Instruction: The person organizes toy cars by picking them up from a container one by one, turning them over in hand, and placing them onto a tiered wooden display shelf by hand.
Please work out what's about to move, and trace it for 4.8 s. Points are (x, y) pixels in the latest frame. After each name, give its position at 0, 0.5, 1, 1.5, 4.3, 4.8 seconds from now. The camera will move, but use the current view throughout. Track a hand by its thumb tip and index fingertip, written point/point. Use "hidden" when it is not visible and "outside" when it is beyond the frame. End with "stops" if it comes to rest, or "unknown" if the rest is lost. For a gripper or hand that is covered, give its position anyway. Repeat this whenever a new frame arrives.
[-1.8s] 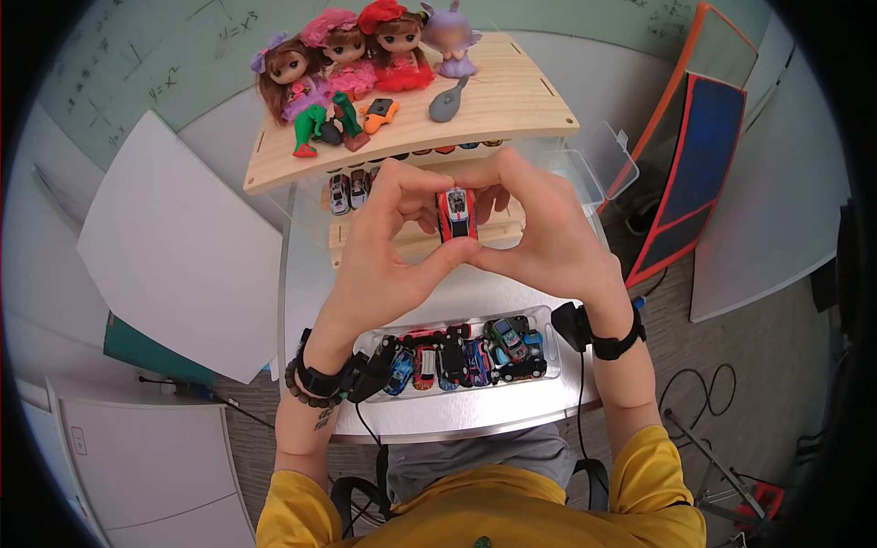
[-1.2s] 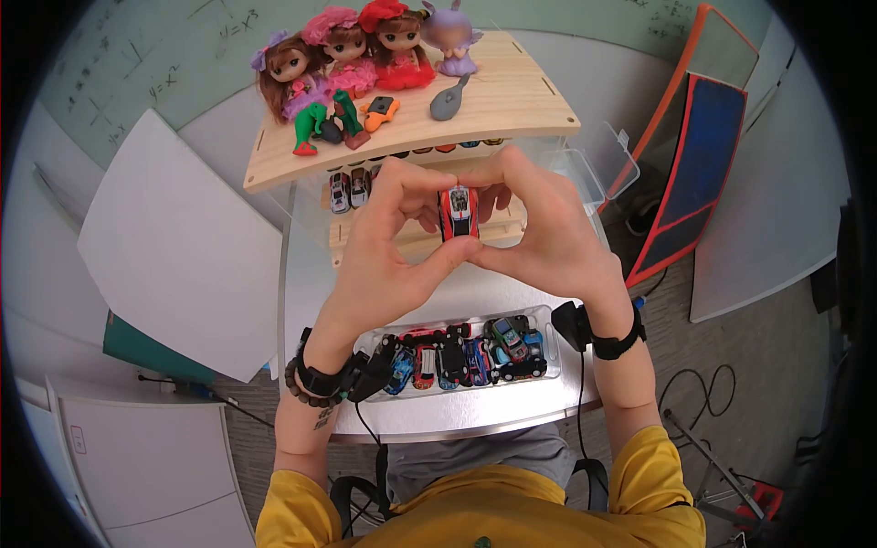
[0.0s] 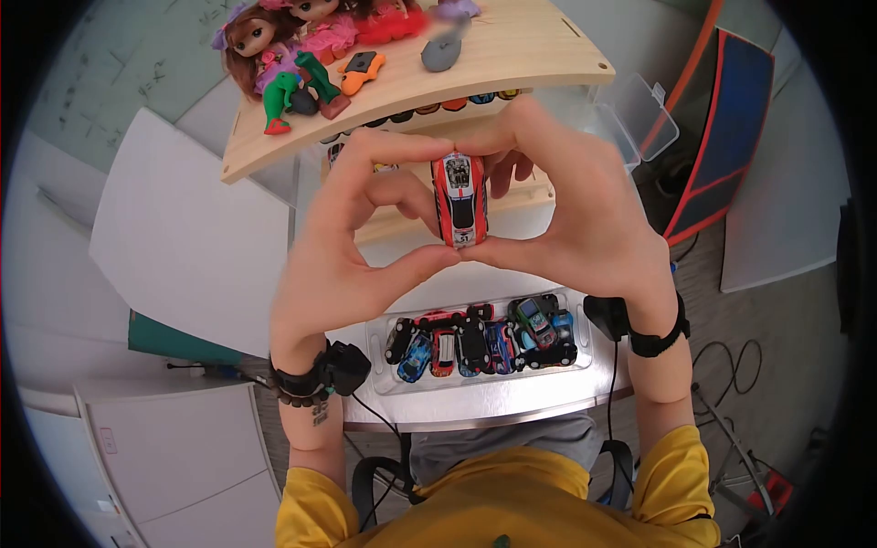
left hand: (457, 263)/(438, 146) (447, 278)/(435, 152) (449, 257)/(446, 155) (451, 251)/(448, 159) unknown
right hand: (470, 243)/(463, 151) (460, 276)/(460, 161) (469, 247)/(467, 161) (468, 246)/(471, 164) (465, 255)/(468, 162) (467, 255)/(467, 165)

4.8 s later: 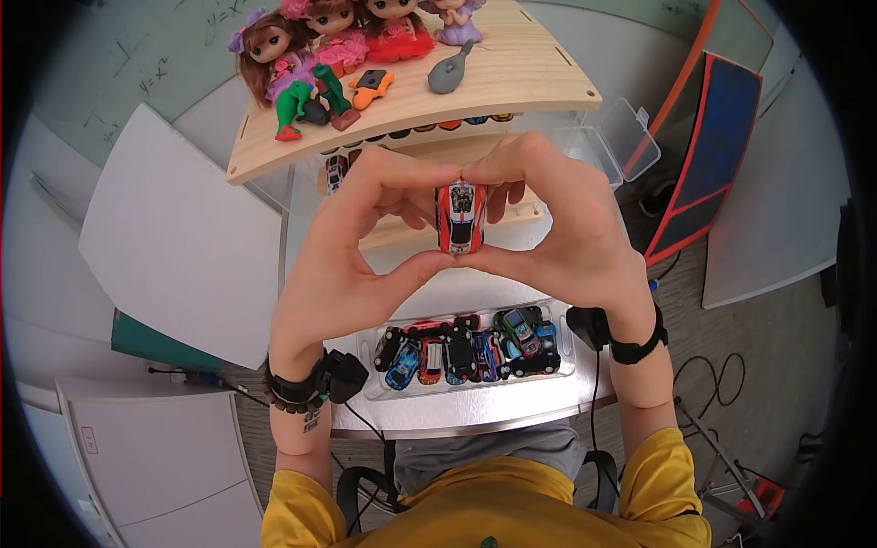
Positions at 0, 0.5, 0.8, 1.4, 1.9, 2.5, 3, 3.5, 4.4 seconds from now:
red and white toy car: (460, 218) (460, 217) (460, 217) (459, 218) (436, 224) (402, 187) stops
right hand: (462, 263)/(468, 180) (461, 263)/(467, 179) (466, 249)/(477, 183) (464, 251)/(476, 182) (446, 266)/(441, 187) (410, 218)/(415, 169) (404, 211)/(408, 159) (406, 213)/(411, 161) (402, 208)/(406, 152)

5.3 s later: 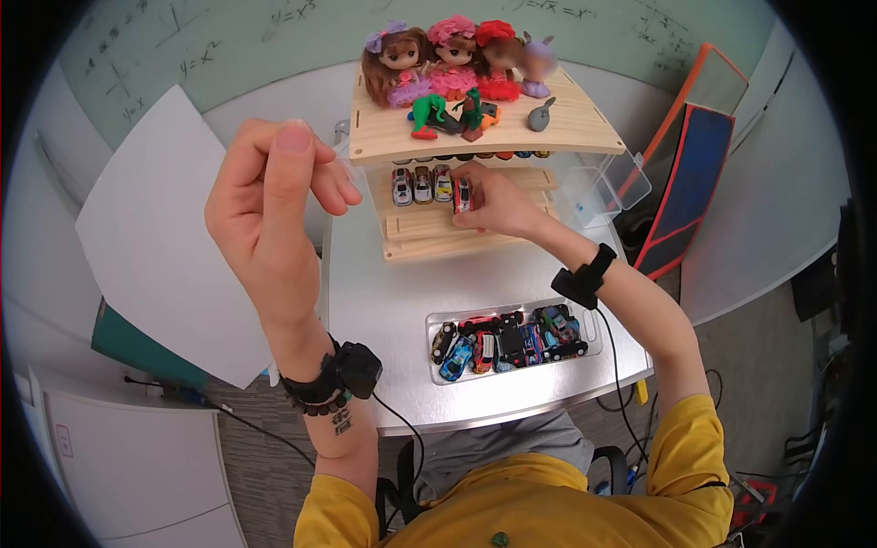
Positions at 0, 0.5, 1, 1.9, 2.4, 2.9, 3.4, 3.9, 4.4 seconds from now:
right hand: (459, 220)/(457, 180) (461, 214)/(460, 178) (462, 215)/(460, 177) (462, 215)/(461, 177) (464, 218)/(461, 175) (466, 216)/(449, 178) (469, 211)/(468, 171) (472, 208)/(472, 176) (471, 200)/(479, 181)

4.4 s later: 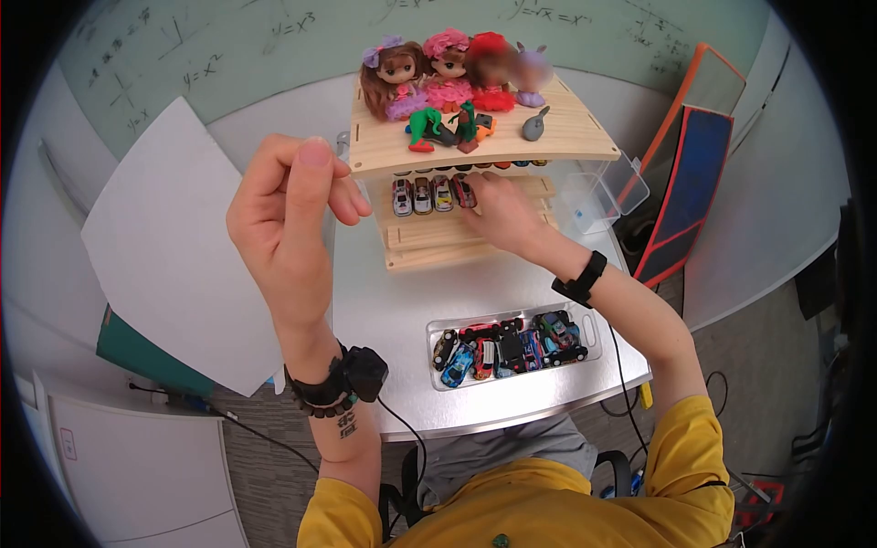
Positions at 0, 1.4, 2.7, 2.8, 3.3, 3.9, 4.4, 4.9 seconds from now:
red and blue number 52 toy car: (510, 348) (510, 348) (510, 348) (510, 348) (509, 341) (506, 346) (506, 343) (528, 338)
left hand: (314, 142)/(337, 172) (450, 217)/(436, 249) (476, 337)/(507, 321) (483, 343)/(518, 329) (492, 353)/(523, 343) (492, 347)/(502, 343) (489, 347)/(501, 337) (508, 349)/(521, 333)
right hand: (467, 209)/(474, 189) (557, 246)/(564, 243) (561, 290)/(563, 282) (562, 309)/(558, 296) (559, 331)/(545, 316) (564, 293)/(551, 288) (556, 319)/(546, 308) (550, 358)/(526, 305)

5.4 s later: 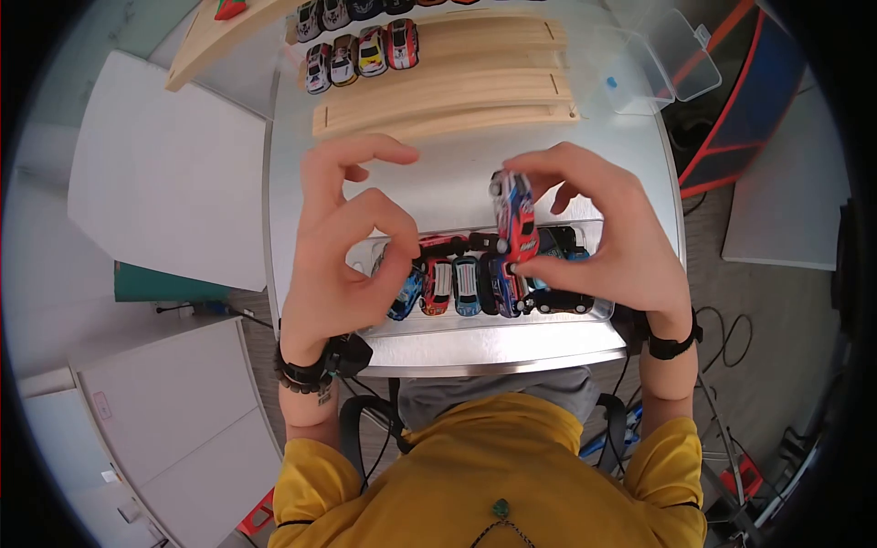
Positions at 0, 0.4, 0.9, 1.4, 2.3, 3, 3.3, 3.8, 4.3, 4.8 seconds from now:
red and blue number 52 toy car: (514, 215) (539, 166) (547, 156) (547, 155) (550, 154) (550, 152) (550, 151) (551, 149) (457, 59) (439, 42)
left hand: (409, 249)/(407, 253) (405, 273)/(423, 261) (396, 279)/(433, 249) (402, 279)/(442, 247) (395, 233)/(405, 222) (373, 179)/(354, 162) (351, 166)/(334, 147) (277, 170)/(268, 168) (237, 166)/(220, 170) (238, 163)/(224, 168)
right hand: (530, 268)/(511, 181) (540, 221)/(533, 120) (541, 212)/(543, 110) (544, 209)/(547, 108) (547, 208)/(552, 107) (550, 203)/(551, 107) unknown

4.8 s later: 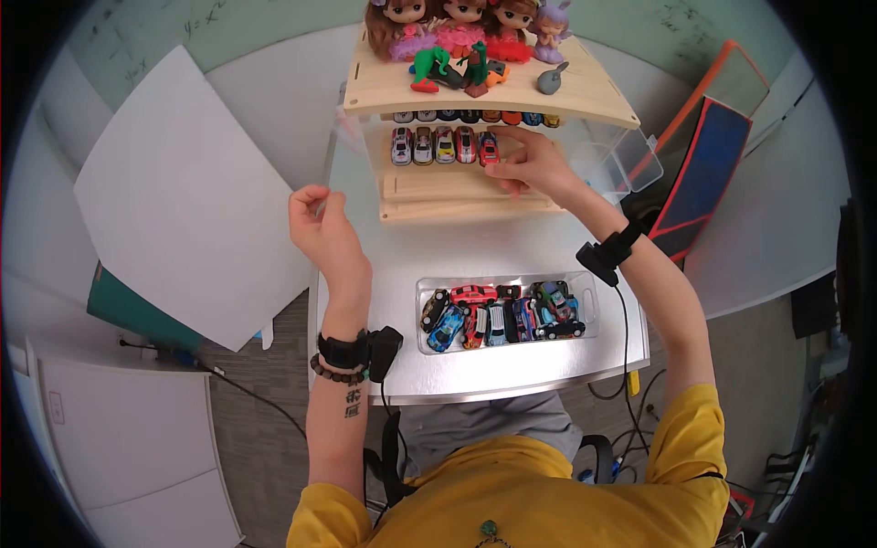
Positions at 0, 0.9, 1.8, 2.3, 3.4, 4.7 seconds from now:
left hand: (339, 192)/(327, 191) (342, 191)/(333, 193) (344, 194)/(333, 195) (334, 203)/(331, 201) (366, 193)/(351, 193) (384, 189)/(366, 186)
right hand: (490, 171)/(493, 134) (487, 167)/(494, 133) (498, 172)/(497, 140) (640, 216)/(648, 228) (608, 223)/(622, 232) (606, 227)/(619, 234)

